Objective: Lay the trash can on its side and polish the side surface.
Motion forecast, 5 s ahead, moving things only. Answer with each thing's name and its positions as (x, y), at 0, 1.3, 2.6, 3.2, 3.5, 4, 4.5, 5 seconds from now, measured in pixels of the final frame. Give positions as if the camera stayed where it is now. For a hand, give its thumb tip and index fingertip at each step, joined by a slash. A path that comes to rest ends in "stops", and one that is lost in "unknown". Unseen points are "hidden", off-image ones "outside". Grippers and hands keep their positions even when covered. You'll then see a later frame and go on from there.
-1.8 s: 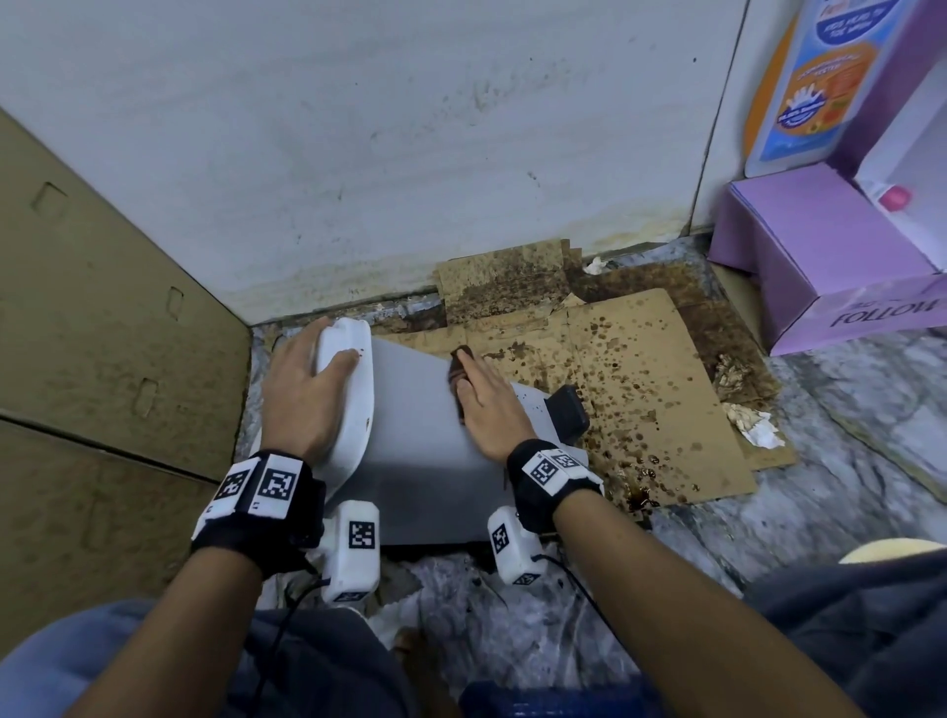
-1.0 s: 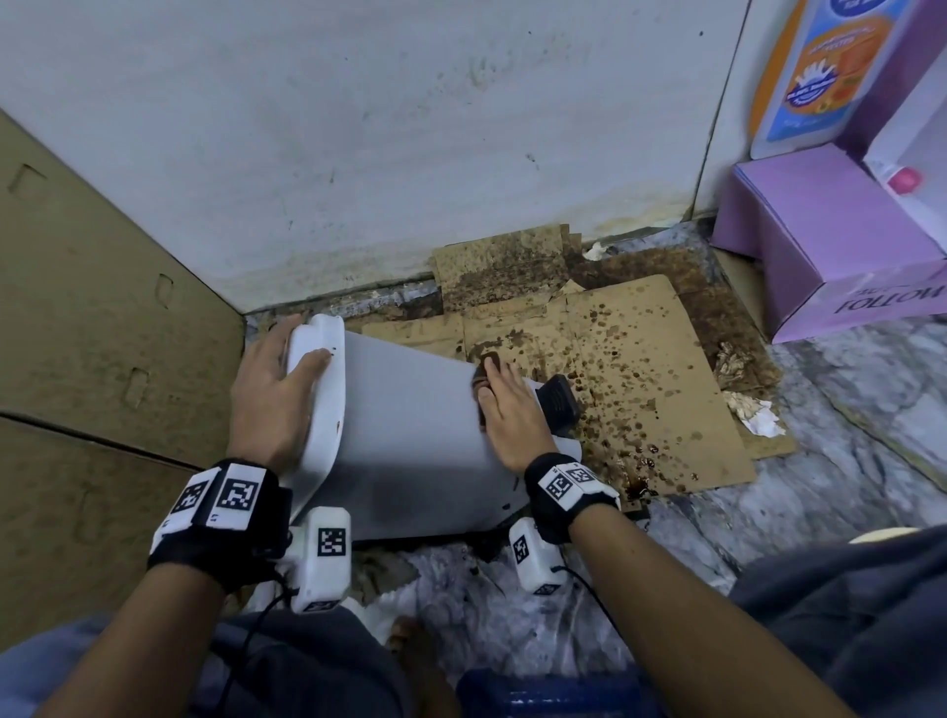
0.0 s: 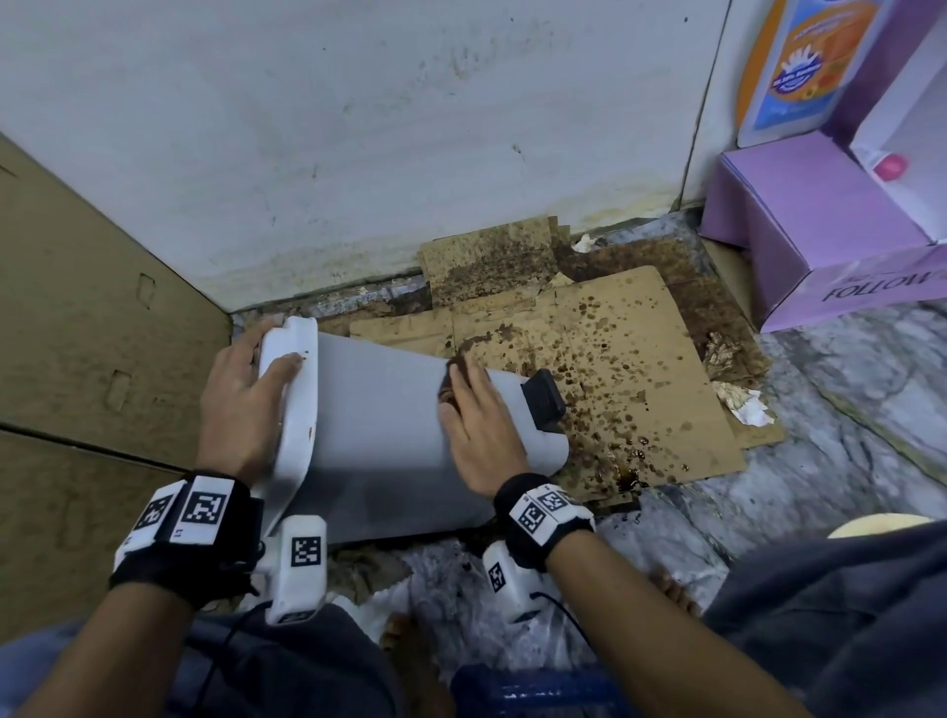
white pedal trash can: (388, 434) (378, 431) (390, 422) (395, 425) (384, 429) (372, 441) (357, 429) (382, 379)
dark brown sandpaper: (451, 380) (476, 380) (522, 383) (532, 344) (406, 364) (482, 390) (434, 390) (394, 353)
left hand: (292, 356)/(280, 319) (294, 372)/(265, 335) (304, 357)/(278, 322) (306, 360)/(282, 325) (305, 367)/(279, 331) (297, 373)/(275, 338) (283, 363)/(266, 328) (330, 345)/(315, 287)
right hand: (446, 398)/(454, 362) (492, 381)/(460, 366) (518, 378)/(506, 368) (510, 307)/(503, 301) (413, 374)/(405, 354) (497, 395)/(484, 380) (432, 357)/(422, 340) (404, 344)/(392, 315)

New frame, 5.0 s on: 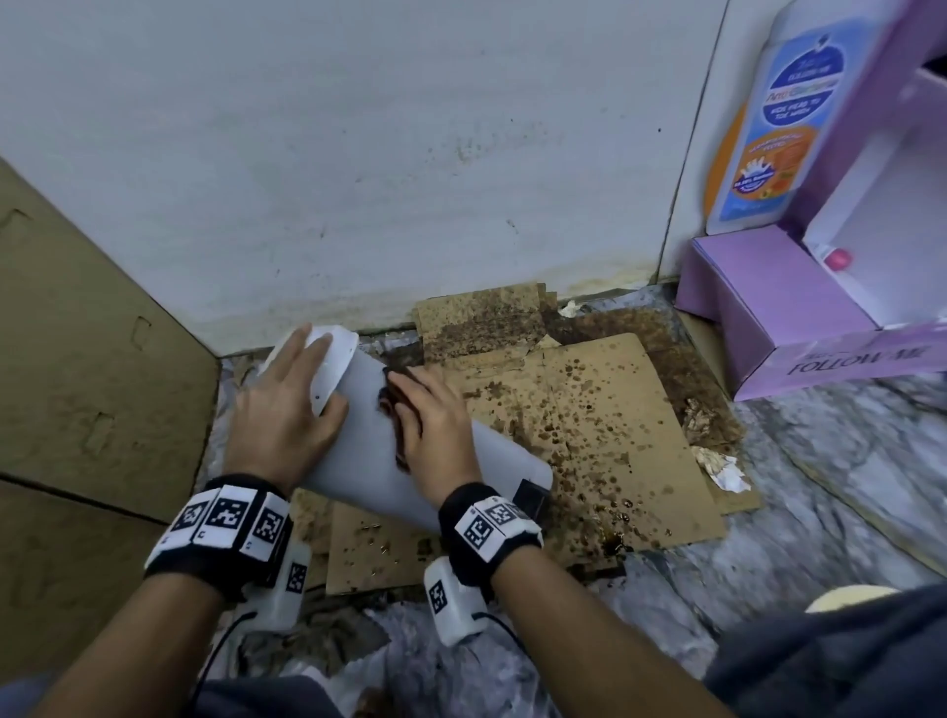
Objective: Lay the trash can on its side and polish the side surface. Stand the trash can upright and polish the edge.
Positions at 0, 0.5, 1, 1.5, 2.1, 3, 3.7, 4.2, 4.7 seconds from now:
white pedal trash can: (382, 437) (398, 451) (425, 438) (412, 426) stops
dark brown sandpaper: (395, 412) (513, 484) (550, 426) (421, 342) (430, 353) (367, 399) (420, 383) (374, 439) (478, 361)
left hand: (335, 402)/(325, 346) (345, 390)/(329, 347) (391, 377)/(355, 322) (395, 427)/(360, 346) (393, 422)/(363, 340) (395, 444)/(366, 338) (398, 454)/(370, 343) (407, 476)/(392, 361) (409, 416)/(361, 357)
right hand: (405, 403)/(395, 375) (516, 457)/(496, 454) (546, 406)/(539, 385) (426, 332)/(404, 311) (431, 344)/(417, 331) (373, 408)/(358, 380) (408, 384)/(398, 361) (348, 441)/(354, 426) (466, 340)/(455, 324)

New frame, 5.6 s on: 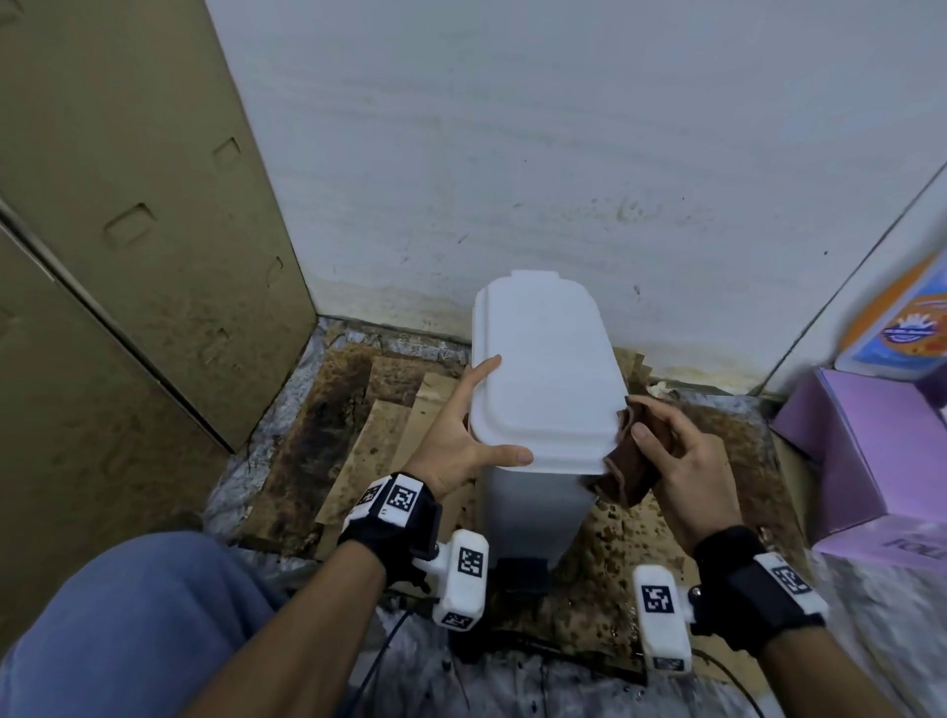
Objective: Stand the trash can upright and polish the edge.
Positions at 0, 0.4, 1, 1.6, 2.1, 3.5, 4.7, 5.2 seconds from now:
white pedal trash can: (540, 422) (544, 439) (523, 447) (535, 441) (531, 437) (543, 439) (536, 435) (559, 433)
dark brown sandpaper: (630, 456) (626, 509) (536, 449) (491, 422) (464, 472) (500, 362) (624, 491) (652, 491)
left hand: (531, 458)/(504, 364) (523, 507)/(494, 394) (490, 519)/(471, 417) (484, 533)/(477, 430) (479, 530)/(479, 430) (498, 459)/(473, 403) (499, 523)/(481, 408) (523, 514)/(507, 404)
right hand: (630, 428)/(627, 403) (633, 489)/(627, 457) (523, 432)/(521, 400) (473, 410)/(470, 392) (453, 467)/(454, 451) (495, 344)/(483, 335) (581, 525)/(605, 440) (611, 515)/(631, 432)

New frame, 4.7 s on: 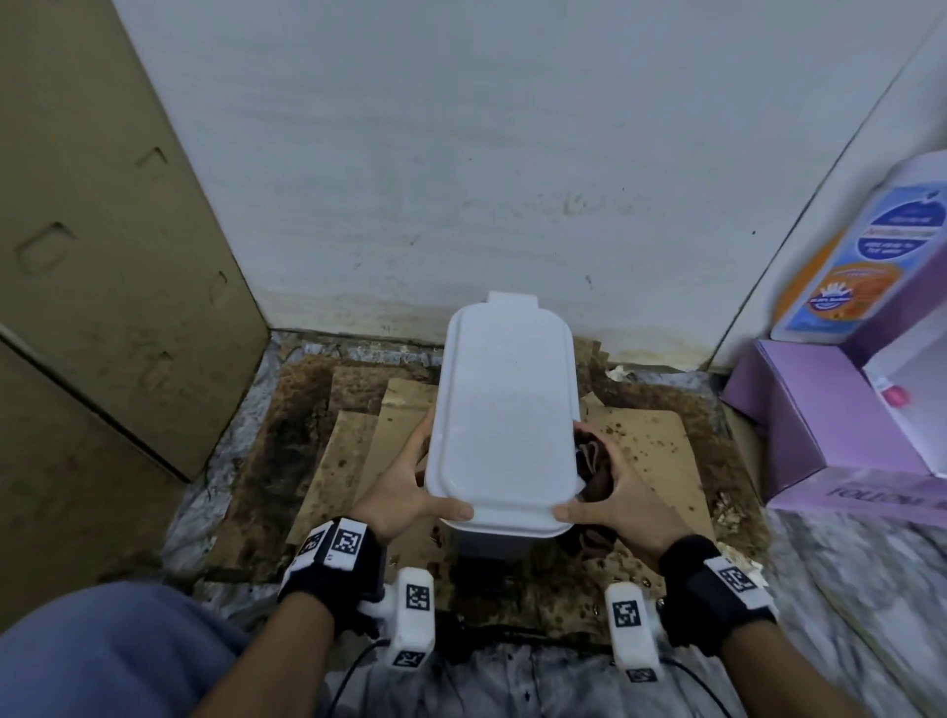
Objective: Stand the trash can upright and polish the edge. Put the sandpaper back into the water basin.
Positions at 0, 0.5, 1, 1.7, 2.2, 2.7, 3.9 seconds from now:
white pedal trash can: (505, 429) (527, 425) (525, 428) (532, 420) (532, 420) (532, 420) hidden
dark brown sandpaper: (593, 474) (619, 471) (616, 482) (611, 496) (811, 479) outside outside
left hand: (476, 520)/(448, 408) (499, 508)/(473, 402) (500, 519)/(479, 412) (576, 430)/(586, 421) (758, 475)/(787, 426) outside outside
right hand: (555, 511)/(571, 427) (583, 498)/(595, 416) (580, 509)/(592, 425) (606, 496)/(600, 412) (852, 499)/(864, 480) outside outside

